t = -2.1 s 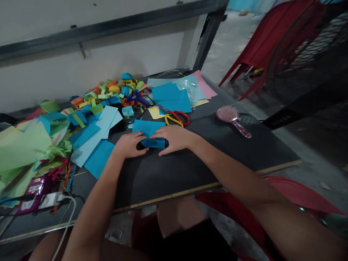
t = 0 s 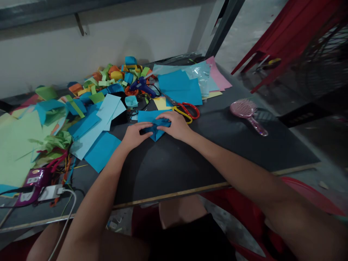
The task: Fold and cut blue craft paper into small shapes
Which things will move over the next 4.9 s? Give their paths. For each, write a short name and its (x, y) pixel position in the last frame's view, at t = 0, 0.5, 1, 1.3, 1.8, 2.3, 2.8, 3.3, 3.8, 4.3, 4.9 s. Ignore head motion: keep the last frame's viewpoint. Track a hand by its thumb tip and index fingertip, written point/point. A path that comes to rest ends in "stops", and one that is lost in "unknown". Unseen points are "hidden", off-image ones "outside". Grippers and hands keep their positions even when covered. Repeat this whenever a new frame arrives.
folded blue craft paper: (154, 123) (156, 121) (156, 121) (156, 121) (157, 121) (156, 119) (156, 119) (156, 119) (156, 120) (154, 119) (151, 116)
left hand: (153, 133)/(155, 126) (154, 134)/(153, 129) (153, 133)/(153, 129) (153, 133)/(153, 129) (153, 133)/(153, 128) (154, 132)/(153, 128) (159, 135)/(153, 127) (157, 139)/(153, 126) (157, 139)/(153, 127) (158, 138)/(153, 128) (154, 131)/(153, 123)
right hand: (158, 127)/(156, 121) (158, 134)/(159, 129) (157, 135)/(160, 128) (158, 134)/(159, 126) (158, 134)/(159, 126) (157, 134)/(159, 125) (159, 144)/(158, 125) (158, 136)/(158, 125) (164, 126)/(175, 110) (166, 125)/(161, 125) (163, 130)/(154, 123)

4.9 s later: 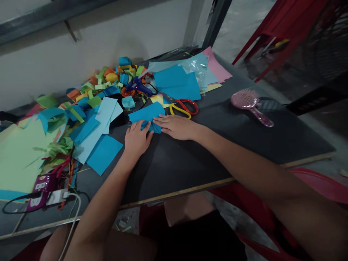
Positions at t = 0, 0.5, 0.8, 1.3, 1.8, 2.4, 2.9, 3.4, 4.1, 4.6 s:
left hand: (152, 131)/(150, 123) (152, 130)/(150, 122) (153, 130)/(150, 121) (155, 130)/(150, 123) (152, 133)/(150, 125) (152, 133)/(151, 125) (153, 133)/(151, 124) (157, 136)/(150, 123) (153, 137)/(149, 133) (141, 129)/(139, 128)
right hand: (161, 130)/(152, 123) (160, 133)/(152, 122) (161, 136)/(152, 122) (159, 128)/(151, 120) (156, 132)/(154, 125) (156, 132)/(154, 123) (157, 130)/(154, 122) (156, 131)/(153, 121) (158, 133)/(151, 134) (158, 133)/(150, 134)

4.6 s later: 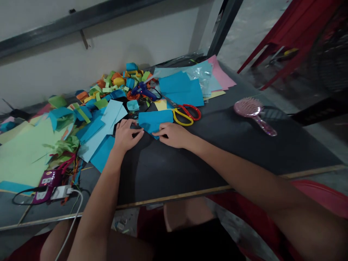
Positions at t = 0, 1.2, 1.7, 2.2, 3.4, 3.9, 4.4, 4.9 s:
folded blue craft paper: (156, 122) (153, 114) (156, 109) (154, 112) (147, 117) (147, 116) (144, 117) (141, 115)
left hand: (144, 131)/(143, 130) (139, 121)/(131, 118) (140, 122)/(135, 119) (154, 129)/(149, 137) (152, 129)/(138, 115) (153, 128)/(141, 117) (150, 126)/(144, 123) (148, 125)/(143, 125)
right hand: (161, 136)/(153, 136) (168, 115)/(175, 102) (162, 124)/(162, 121) (163, 122)/(164, 125) (177, 112)/(171, 119) (173, 112)/(172, 124) (153, 135)/(160, 140) (151, 137)/(158, 141)

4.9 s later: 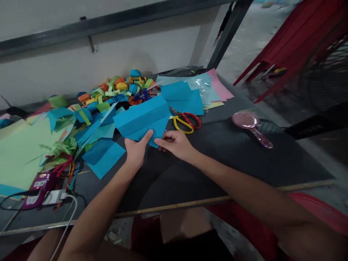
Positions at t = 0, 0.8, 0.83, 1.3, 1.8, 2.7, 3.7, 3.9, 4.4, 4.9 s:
folded blue craft paper: (144, 120) (156, 114) (156, 114) (158, 117) (162, 117) (161, 119) (148, 113) (149, 114) (151, 111) (149, 114)
left hand: (151, 131)/(145, 130) (164, 139)/(156, 145) (164, 139)/(155, 146) (166, 142)/(157, 148) (164, 139)/(160, 149) (157, 134)/(156, 144) (151, 130)/(151, 140) (156, 133)/(153, 141) (159, 134)/(158, 140) (159, 135)/(160, 139)
right hand: (154, 143)/(160, 147) (167, 124)/(176, 139) (168, 123)/(177, 138) (185, 112)/(185, 130) (164, 127)/(165, 133) (164, 128)/(177, 140) (157, 138)/(162, 144) (158, 139)/(161, 144) (160, 132)/(162, 137) (160, 133)/(161, 136)

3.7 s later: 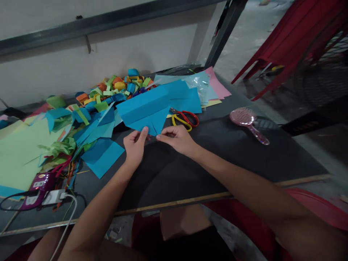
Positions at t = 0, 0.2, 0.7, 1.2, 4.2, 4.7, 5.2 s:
left hand: (149, 129)/(149, 139) (154, 131)/(152, 140) (157, 133)/(156, 138) (157, 134)/(158, 138) (151, 131)/(140, 143) stops
right hand: (156, 137)/(160, 142) (156, 138)/(159, 142) (158, 131)/(160, 135) (158, 132)/(160, 135) (153, 142)/(159, 144) (154, 139)/(159, 141) (161, 129)/(162, 137)

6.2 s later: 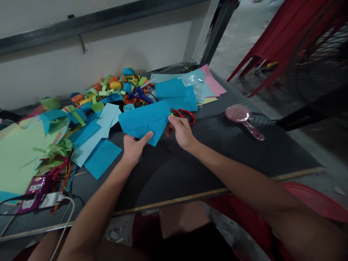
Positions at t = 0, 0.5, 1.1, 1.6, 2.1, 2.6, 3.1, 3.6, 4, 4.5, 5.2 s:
folded blue craft paper: (146, 121) (150, 120) (155, 120) (149, 129) (161, 116) (161, 128) (153, 119) (146, 135) (142, 138) (152, 142) (151, 138)
right hand: (167, 115)/(170, 132) (158, 125)/(167, 134) (156, 129)/(155, 125) (148, 142)/(148, 130) (153, 132)/(156, 127) (157, 131)/(156, 130) (158, 122)/(158, 123) (164, 137)/(151, 127) (157, 143)/(143, 136) (162, 153)/(157, 159) (154, 141)/(156, 142)

